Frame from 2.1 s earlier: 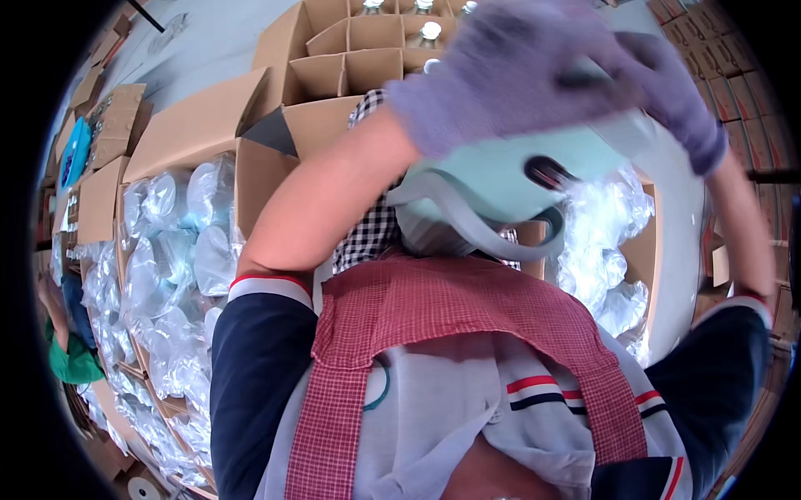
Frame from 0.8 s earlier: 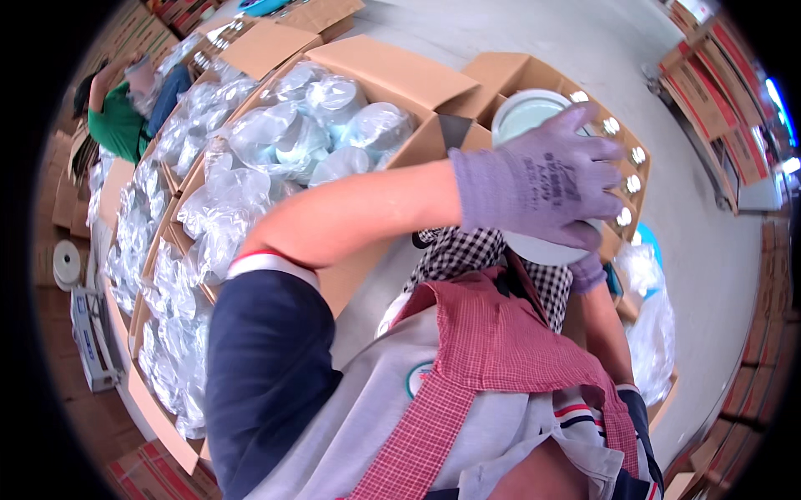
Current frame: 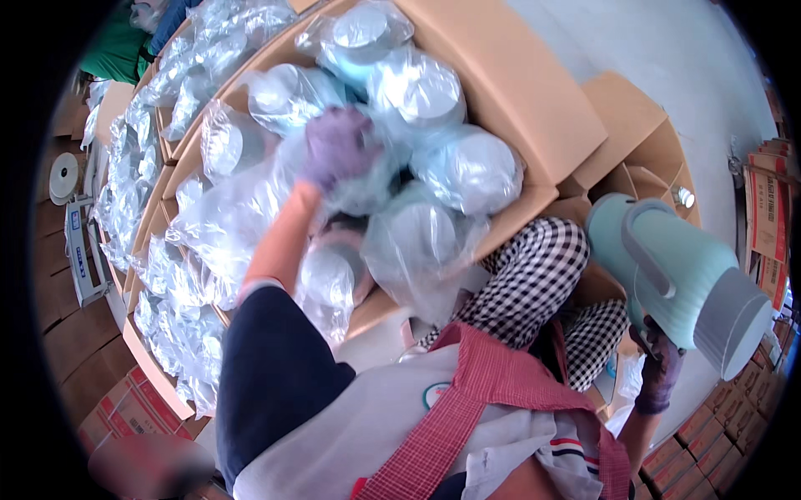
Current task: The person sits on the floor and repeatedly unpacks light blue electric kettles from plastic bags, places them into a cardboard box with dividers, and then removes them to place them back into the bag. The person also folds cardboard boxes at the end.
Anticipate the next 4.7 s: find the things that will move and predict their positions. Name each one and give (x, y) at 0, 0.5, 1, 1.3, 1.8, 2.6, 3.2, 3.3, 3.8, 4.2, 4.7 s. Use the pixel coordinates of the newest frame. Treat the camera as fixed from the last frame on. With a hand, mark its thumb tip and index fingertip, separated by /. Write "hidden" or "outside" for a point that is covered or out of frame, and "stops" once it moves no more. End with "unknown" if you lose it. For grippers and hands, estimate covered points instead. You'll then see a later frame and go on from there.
mint thermos with gray cap: (670, 275) (676, 261) (679, 265) (681, 257) (715, 247) (313, 86) stops
light blue thermos: (294, 100) (294, 100) (294, 100) (318, 107) (283, 77) (113, 145) (643, 320) (641, 322) (622, 366) (646, 337) (652, 329)
round gray thermos base: hidden hidden hidden hidden hidden hidden hidden hidden hidden (710, 358) (733, 345)
clear plastic bag: (285, 95) (285, 95) (285, 95) (306, 105) (273, 75) (98, 164) (599, 357) (631, 336) (622, 448) hidden hidden
left hand: (363, 148)/(353, 135) (309, 74)/(295, 74) (280, 112)/(280, 103) (284, 100)/(287, 97) (236, 98)/(235, 87) (83, 233)/(81, 223) (560, 259)/(590, 258) (622, 283)/(640, 256) (695, 296)/(698, 289) (704, 345)/(710, 343) (754, 295)/(749, 279)
right hand: (663, 327)/(660, 321) (684, 329)/(675, 340) (688, 330)/(679, 342) (690, 324)/(682, 338) (707, 338)/(705, 328) (369, 89)/(378, 67) (736, 308)/(729, 268) (739, 333)/(728, 297) (707, 329)/(699, 320) (712, 321)/(705, 299) (729, 339)/(722, 303)

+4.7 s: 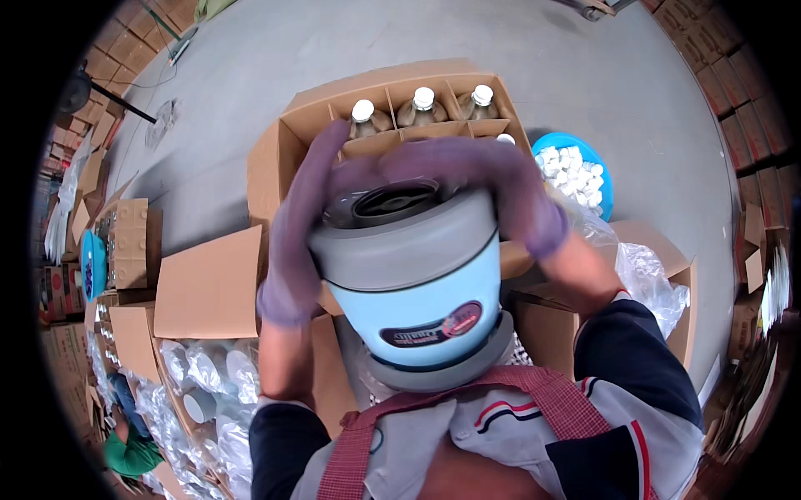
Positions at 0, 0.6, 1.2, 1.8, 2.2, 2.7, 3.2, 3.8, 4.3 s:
light blue thermos: (419, 300) (417, 321) (417, 321) (417, 321) (417, 321) (417, 321) (434, 336) (431, 351) (421, 302)
round gray thermos base: (403, 225) (415, 101) (444, 159) (444, 159) (436, 161) (389, 149) (414, 240) (438, 302) (423, 260)
silver glass thermos liner: (365, 124) (362, 120) (360, 117) (390, 243) (416, 279) (428, 264) hidden hidden hidden
left hand: (287, 169)/(325, 126) (312, 74)/(354, 41) (355, 105)/(344, 80) (319, 265)/(361, 162) (381, 270)/(421, 196) (293, 214)/(319, 123) (356, 296)/(389, 187) (424, 371)/(425, 286) (348, 276)/(375, 217)
right hand: (463, 168)/(417, 153) (453, 109)/(465, 65) (478, 138)/(483, 126) (471, 223)/(442, 170) (425, 171)/(420, 140) (523, 95)/(474, 65) (509, 159)/(468, 149) (550, 227)/(499, 252) (539, 155)/(433, 163)

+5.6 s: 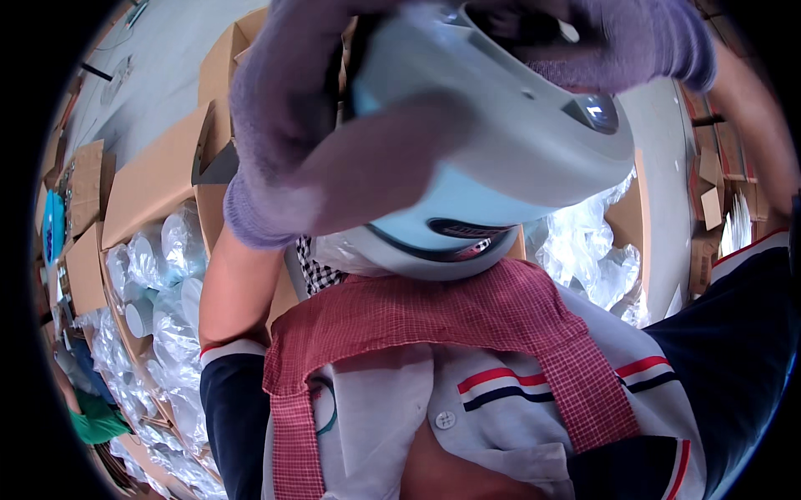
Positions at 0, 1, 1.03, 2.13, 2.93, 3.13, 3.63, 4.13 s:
light blue thermos: (463, 194) (458, 168) (473, 179) (612, 230) (602, 225) (602, 225) (602, 225) hidden
mint thermos with gray base: hidden (611, 170) (611, 170) (611, 170) (611, 170) (599, 164) (606, 162) (635, 117)
clear plastic bag: (350, 254) (490, 225) (505, 235) (617, 229) (608, 224) (608, 224) (608, 224) hidden
clear plastic bag: hidden (617, 169) (617, 169) (617, 169) (617, 169) (605, 162) (611, 160) (639, 146)
left hand: (461, 69)/(456, 17) outside outside (473, 111)/(486, 94) (365, 115)/(363, 108) (347, 120)/(344, 113) (324, 138)/(320, 132) outside
right hand: (502, 48)/(517, 33) (547, 262)/(563, 247) (566, 280)/(584, 269) (602, 242)/(597, 244) (562, 180)/(561, 190) (557, 177)/(556, 177) (577, 175)/(570, 180) (584, 178)/(594, 159)

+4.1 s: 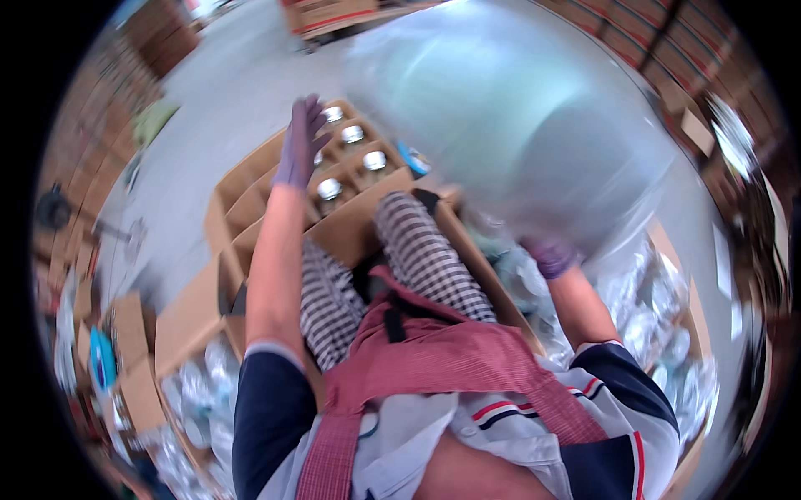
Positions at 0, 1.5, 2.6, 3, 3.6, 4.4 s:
mint thermos with gray base: (507, 125) (311, 222) (311, 222) (311, 222) (311, 222) (314, 234)
round gray thermos base: hidden (270, 169) (237, 207) (214, 203) (259, 216) (278, 171)
silver glass thermos liner: (330, 196) (330, 196) (229, 111) (250, 130) (334, 210) hidden
clear plastic bag: (532, 144) (400, 301) stops
left hand: (299, 103)/(315, 99) (211, 156)/(227, 151) (239, 165)/(268, 150) (198, 122)/(190, 98) (257, 250)/(242, 242) (267, 211)/(263, 177)
right hand: (520, 202)/(521, 180) (297, 131)/(294, 130) (231, 105)/(212, 88) (287, 67)/(266, 102) (301, 151)/(285, 168) (306, 135)/(297, 162)

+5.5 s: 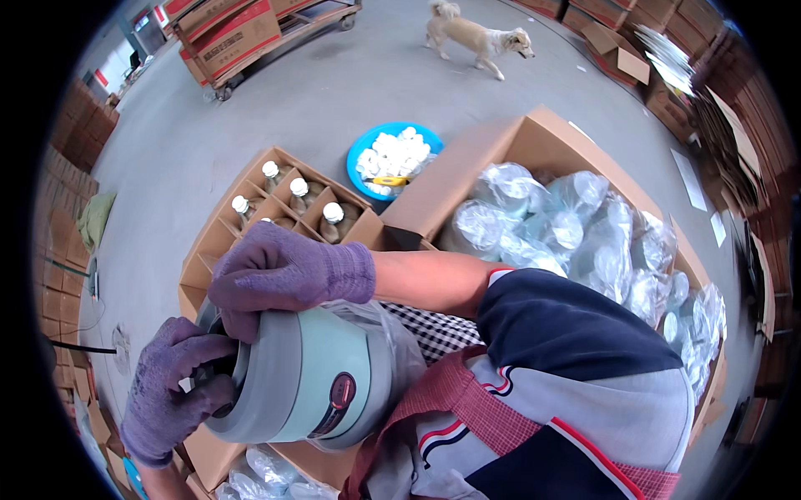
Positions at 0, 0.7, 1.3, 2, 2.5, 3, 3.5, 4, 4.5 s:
mint thermos with gray base: (319, 377) (406, 418) (335, 365) (314, 336) (323, 343) (328, 362) (299, 362) (313, 337) (322, 350)
round gray thermos base: (248, 372) (336, 441) (251, 334) (239, 312) (258, 314) (254, 337) (226, 344) (241, 343) hidden
clear plastic bag: (390, 362) (390, 362) (390, 362) (390, 362) (390, 362) (390, 362) (390, 362) (372, 377) (321, 345)
left hand: (220, 393)/(227, 353) (288, 453)/(298, 419) (190, 315)/(199, 295) (204, 343)/(212, 308) (238, 327)/(241, 307) (221, 358)/(248, 329) (190, 366)/(202, 331) (250, 358)/(221, 305) (186, 357)/(194, 340)
right hand: (223, 295)/(249, 329) (275, 383)/(356, 386) (229, 274)/(222, 273) (254, 226)/(268, 264) (265, 265)/(258, 286) (268, 235)/(288, 272) (221, 268)/(220, 275) (402, 336)/(372, 316) (397, 303)/(372, 296)

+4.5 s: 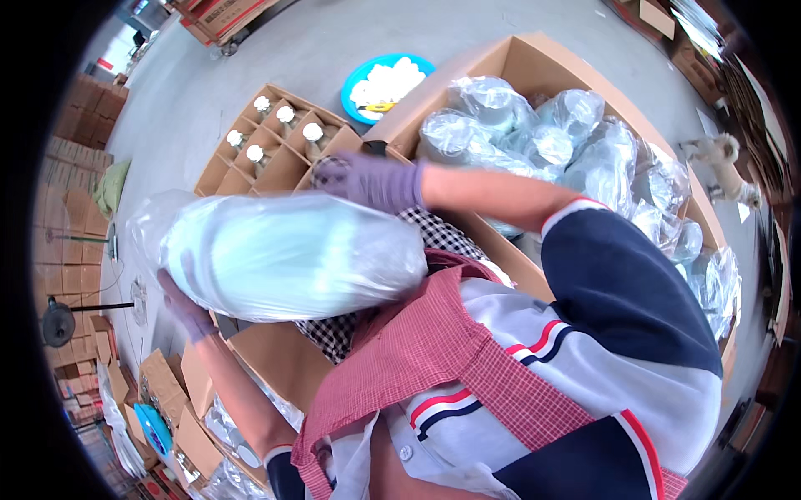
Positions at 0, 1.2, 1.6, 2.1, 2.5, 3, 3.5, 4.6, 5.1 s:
mint thermos with gray base: (282, 256) (518, 86) stops
mint thermos with gray base: (488, 109) (488, 109) (485, 126) (460, 50) (309, 200) (254, 256) (241, 215) (275, 216) (275, 216)
round gray thermos base: hidden hidden hidden hidden (242, 139) (187, 240) (186, 183) (320, 135) (304, 131)
silver glass thermos liner: (259, 157) (259, 157) (259, 157) (259, 157) (259, 157) (259, 157) (259, 157) (265, 162) (143, 124)
clear plastic bag: (288, 256) (520, 74) stops
clear plastic bag: (484, 100) (484, 100) (485, 124) (503, 64) (318, 219) (294, 251) stops
left hand: (163, 267)/(175, 256) (470, 164)/(472, 140) (464, 163)/(466, 138) (286, 70)/(311, 56) (308, 244)/(273, 227) (152, 253)/(191, 225) (155, 193)/(169, 173) (276, 159)/(265, 150) (155, 152)/(132, 110)
right hand: (349, 206)/(323, 198) (532, 89)/(529, 94) (513, 149)/(514, 142) (503, 124)/(504, 99) (302, 161)/(303, 133) (176, 235)/(202, 227) (189, 148)/(182, 151) (332, 96)/(326, 109) (186, 109)/(181, 94)

